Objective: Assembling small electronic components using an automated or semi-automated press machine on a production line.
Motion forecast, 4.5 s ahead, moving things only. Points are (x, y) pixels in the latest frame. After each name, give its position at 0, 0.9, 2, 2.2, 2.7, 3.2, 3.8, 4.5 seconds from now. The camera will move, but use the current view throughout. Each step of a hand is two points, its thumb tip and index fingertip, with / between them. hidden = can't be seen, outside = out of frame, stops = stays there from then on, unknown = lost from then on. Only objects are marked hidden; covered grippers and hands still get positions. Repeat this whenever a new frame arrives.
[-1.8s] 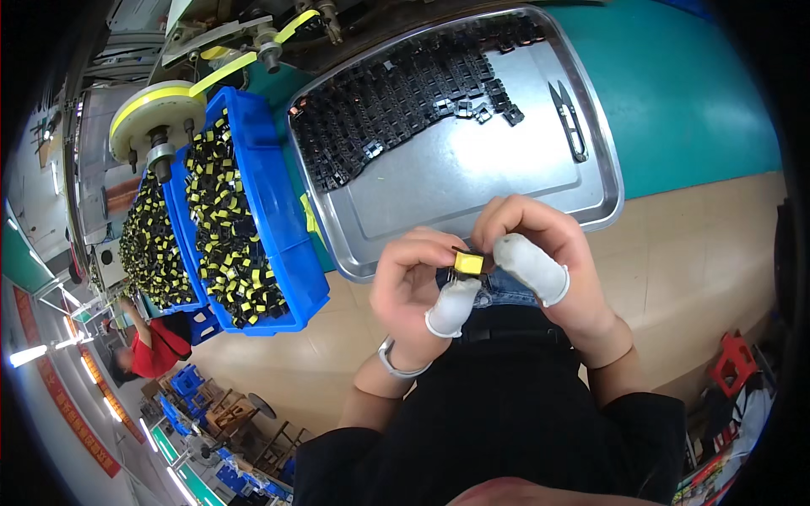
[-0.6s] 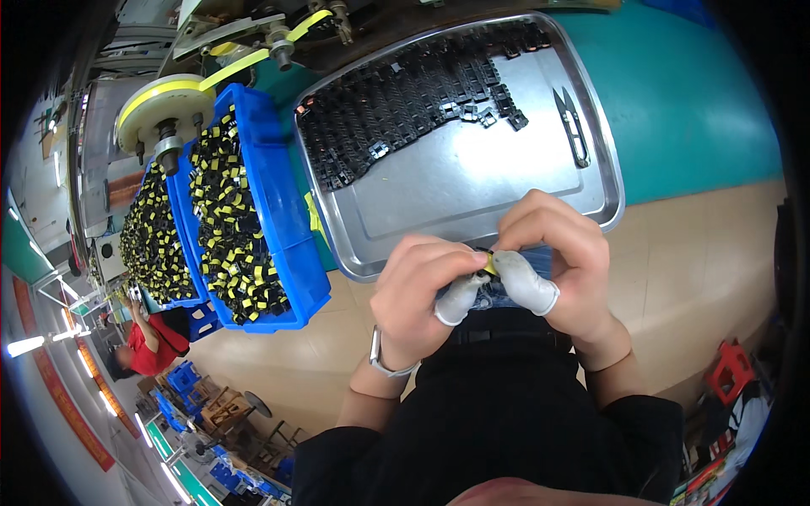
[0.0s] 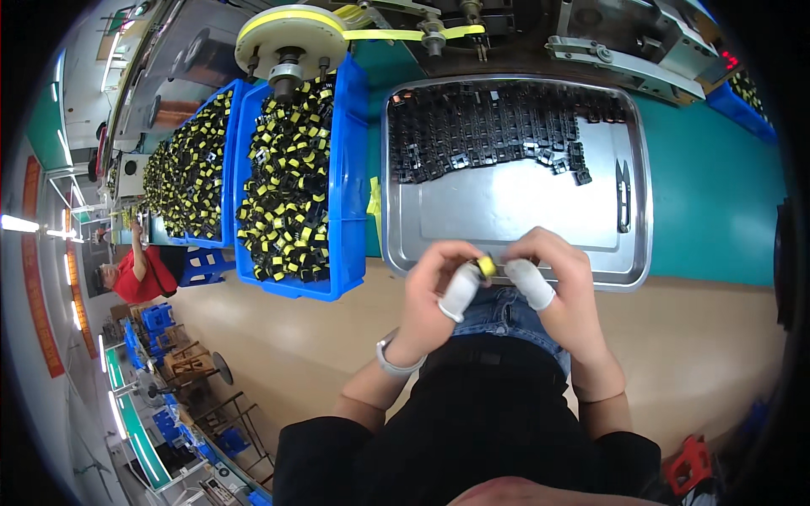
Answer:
small black coil with yellow tape: (486, 266) (444, 227) (399, 251) (392, 259) (298, 249) hidden hidden hidden
small black coil bobbin: hidden (591, 168) (491, 63) (488, 51) (474, 44) (461, 65) (446, 89) (433, 87)
small black coil bobbin: hidden hidden hidden hidden hidden (534, 129) (505, 79) (479, 57)
left hand: (487, 281)/(478, 258) (419, 229)/(444, 203) (380, 255)/(369, 199) (374, 265)/(354, 205) (281, 265)/(266, 234) (398, 124)/(416, 97) (430, 80)/(446, 82) (421, 82)/(430, 78)
right hand: (509, 275)/(515, 265) (585, 171)/(591, 152) (477, 76)/(501, 61) (479, 67)/(499, 52) (484, 117)/(485, 106) (542, 134)/(534, 128) (515, 88)/(514, 82) (510, 89)/(516, 73)

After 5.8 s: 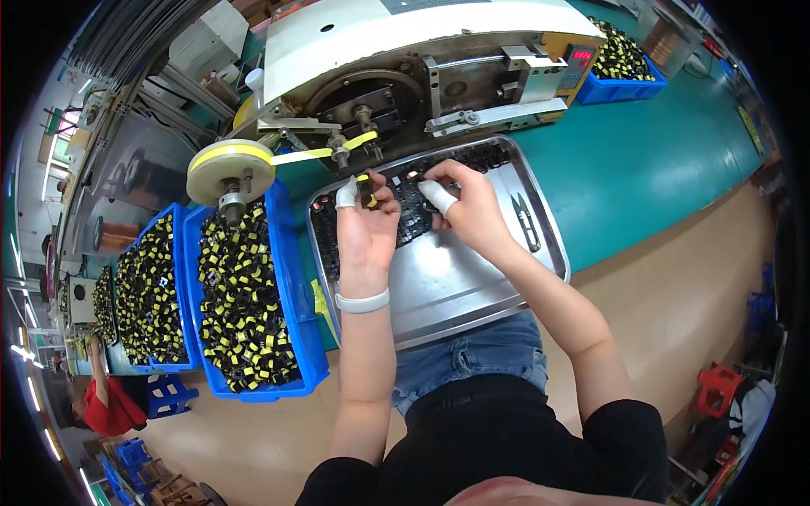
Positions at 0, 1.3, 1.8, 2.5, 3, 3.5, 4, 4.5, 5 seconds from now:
small black coil bobbin: (413, 176) (375, 153) (381, 179) hidden hidden hidden hidden hidden hidden
small black coil bobbin: hidden (425, 188) (420, 167) (382, 149) (382, 149) (380, 158) hidden hidden hidden
small black coil bobbin: hidden (448, 202) hidden hidden (411, 203) (429, 179) (384, 161) (375, 151) (375, 151)
left hand: (353, 177)/(368, 172) (347, 172)/(373, 161) (362, 172)/(385, 167) (342, 188)/(353, 188) (350, 183)/(363, 170) (365, 161)/(392, 152) (354, 188)/(361, 168) (337, 181)/(352, 179) (362, 174)/(375, 167)
right hand: (425, 190)/(426, 183) (435, 179)/(426, 190) (428, 173)/(422, 165) (393, 174)/(391, 164) (419, 208)/(408, 192) (436, 181)/(432, 166) (397, 168)/(394, 156) (412, 189)/(410, 167) (510, 170)/(489, 138)

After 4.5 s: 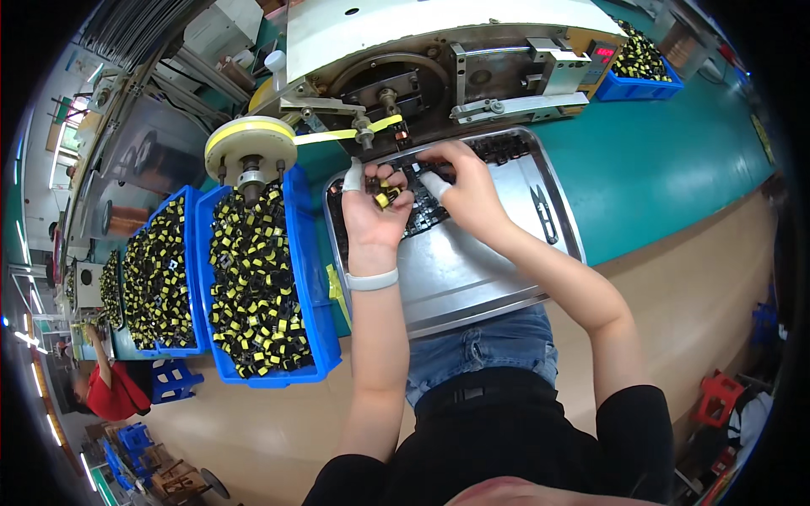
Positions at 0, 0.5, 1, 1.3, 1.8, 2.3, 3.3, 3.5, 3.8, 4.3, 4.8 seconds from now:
small black coil bobbin: (400, 135) (400, 135) (399, 136) (402, 159) hidden hidden hidden hidden hidden hidden hidden
small black coil bobbin: hidden hidden (506, 159) (483, 165) (408, 143) (403, 133) (406, 153) (372, 157) hidden hidden hidden
small black coil bobbin: hidden hidden hidden hidden hidden hidden (450, 168) (425, 157) (407, 143) (406, 141) (417, 126)
small black coil bobbin: hidden hidden hidden hidden hidden hidden (473, 189) (442, 183) stops
left hand: (358, 163)/(373, 162) (384, 158)/(398, 151) (387, 142)/(416, 137) (388, 160)/(406, 156) (335, 171)/(348, 161) (342, 172)/(349, 161) (390, 153)/(413, 148) (365, 159)/(382, 155) (357, 162)/(372, 156) stops
right hand: (435, 174)/(433, 152) (531, 162)/(511, 129) (518, 171)/(512, 152) (483, 180)/(489, 159) (397, 157)/(415, 145) (388, 145)/(400, 139) (464, 160)/(451, 150) (438, 151)/(430, 143) (415, 144)/(416, 136) (413, 146)/(414, 139) (429, 149)/(423, 136)

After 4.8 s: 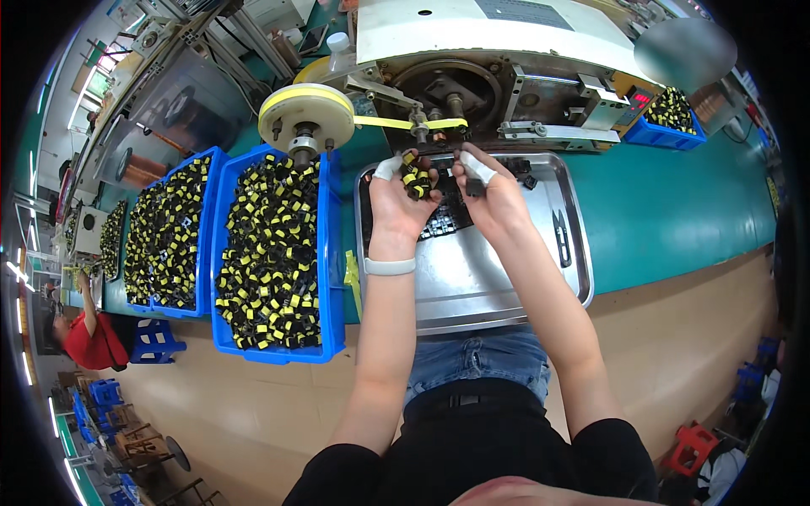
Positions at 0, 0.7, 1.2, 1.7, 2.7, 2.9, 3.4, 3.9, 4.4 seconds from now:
small black coil bobbin: (459, 133) (449, 148) hidden hidden hidden hidden hidden hidden hidden
small black coil bobbin: (475, 187) (492, 186) (451, 148) (446, 145) (444, 128) (445, 136) (442, 163) hidden hidden
small black coil bobbin: hidden hidden hidden hidden hidden (517, 259) (514, 220) (448, 146) (449, 135)
left hand: (395, 153)/(413, 154) (438, 150)/(457, 148) (404, 162)/(423, 153) (393, 167)/(407, 160) (405, 148)/(427, 146) (421, 140)/(450, 135) (433, 154)/(454, 157) (402, 155)/(419, 152) (402, 151)/(414, 147)
right hand: (468, 157)/(463, 144) (500, 178)/(489, 169) (464, 148)/(457, 140) (453, 154)/(454, 141) (494, 236)/(491, 221) (516, 270)/(512, 249) (512, 233)/(512, 220) (454, 159)/(453, 146) (446, 148)/(456, 131)

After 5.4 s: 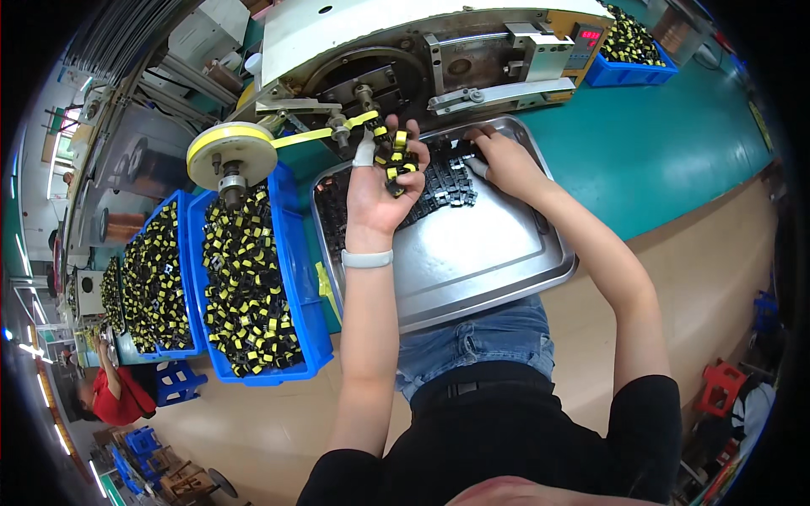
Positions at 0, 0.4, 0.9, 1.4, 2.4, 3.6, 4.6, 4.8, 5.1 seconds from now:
small black coil bobbin: (380, 133) (380, 153) hidden hidden hidden hidden hidden hidden hidden
small black coil bobbin: hidden hidden (458, 158) (414, 161) (397, 159) (382, 129) (387, 152) (365, 164) (360, 165)
small black coil bobbin: hidden hidden hidden hidden hidden (400, 167) (420, 138) (387, 140) (383, 136)
left hand: (366, 132)/(390, 124) (368, 149)/(387, 145) (343, 157)/(358, 147) (339, 160)/(353, 150) (337, 161)/(348, 149) (244, 290)/(214, 271) (369, 149)/(385, 147) (354, 159)/(370, 156) (344, 163)/(360, 159)
right hand: (476, 161)/(472, 138) (477, 165)/(472, 140) (451, 164)/(450, 152) (416, 147)/(410, 150) (402, 159)/(407, 164) (405, 174)/(399, 154) (422, 149)/(429, 144) (393, 153)/(398, 146) (389, 151)/(394, 141)

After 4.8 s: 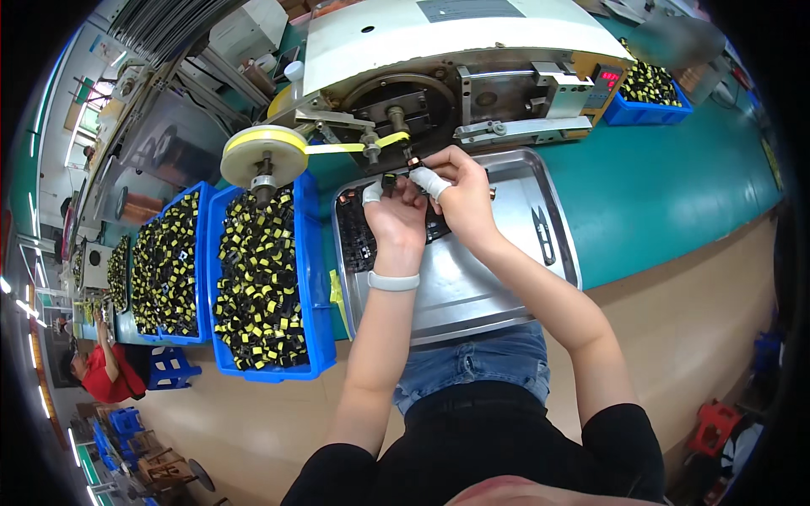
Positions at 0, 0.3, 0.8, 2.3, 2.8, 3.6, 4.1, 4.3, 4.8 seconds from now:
small black coil bobbin: (389, 182) (384, 183) (379, 182) (398, 194) (399, 195) hidden hidden hidden hidden
small black coil bobbin: (413, 162) (410, 158) (407, 150) (386, 179) (392, 179) (411, 181) (422, 187) (416, 184) hidden
small black coil bobbin: hidden hidden hidden (414, 160) (409, 153) (404, 151) (411, 174) (405, 171) (391, 176)
small black coil bobbin: hidden (489, 194) (489, 194) (489, 194) (489, 194) (497, 194) (497, 188) (483, 184) (410, 165)
left hand: (379, 176)/(394, 175) (369, 179)/(384, 177) (363, 179)/(377, 178) (374, 171)/(390, 171) (377, 168)/(390, 168) (396, 160)/(414, 154) (399, 165)/(421, 167) (396, 168)/(415, 166) (383, 173)/(398, 168)
right hand: (417, 175)/(423, 169) (414, 172)/(420, 164) (411, 166)/(418, 150) (418, 172)/(419, 159) (421, 177)/(422, 150) (512, 201)/(498, 187) (514, 202)/(495, 183) (489, 198)/(476, 181) (420, 175)/(420, 163)

